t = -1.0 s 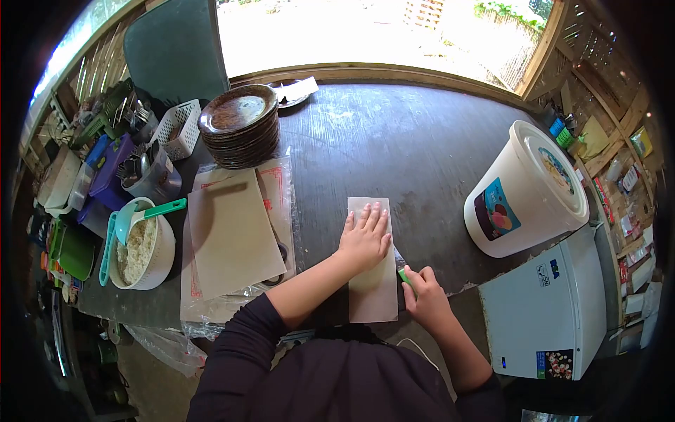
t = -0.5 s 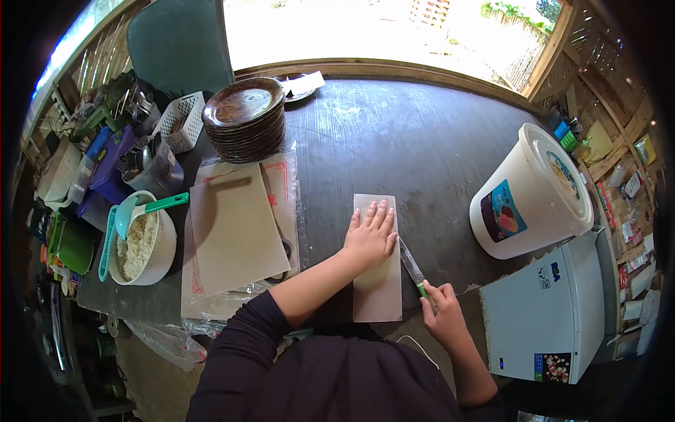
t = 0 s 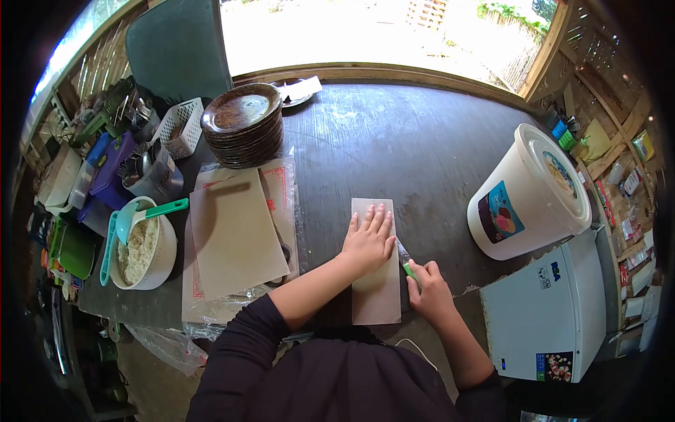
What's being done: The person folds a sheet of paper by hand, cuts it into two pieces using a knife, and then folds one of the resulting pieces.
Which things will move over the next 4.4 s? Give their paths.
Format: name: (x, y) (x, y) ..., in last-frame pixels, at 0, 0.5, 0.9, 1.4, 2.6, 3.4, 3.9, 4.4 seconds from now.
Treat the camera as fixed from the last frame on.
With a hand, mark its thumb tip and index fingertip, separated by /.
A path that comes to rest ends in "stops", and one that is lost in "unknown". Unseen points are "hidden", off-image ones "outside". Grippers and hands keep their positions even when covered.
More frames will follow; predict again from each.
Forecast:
knife with green handle: (403, 256) (407, 259) (409, 258) (398, 239) (396, 219) (370, 158) (242, 189) (237, 200)
brown wrapping paper sheet: (376, 270) (376, 269) (376, 268) hidden hidden (374, 265) (374, 254) (373, 254)
right hand: (411, 281)/(412, 264) (416, 286)/(417, 269) (419, 285)/(420, 269) (406, 264)/(406, 249) (406, 246)/(406, 232) (385, 185)/(389, 173) (255, 210)/(255, 189) (252, 223)/(253, 199)

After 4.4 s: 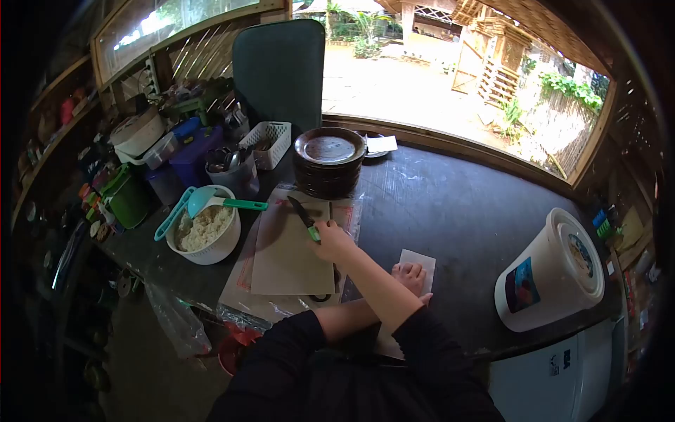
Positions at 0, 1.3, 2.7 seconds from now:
brown wrapping paper sheet: (407, 300) (406, 306) (369, 285)
left hand: (429, 295)/(422, 272) (392, 296)/(389, 277) (297, 263)/(298, 258)
right hand: (315, 243)/(322, 224) (416, 294)/(420, 279) (381, 263)/(377, 256)

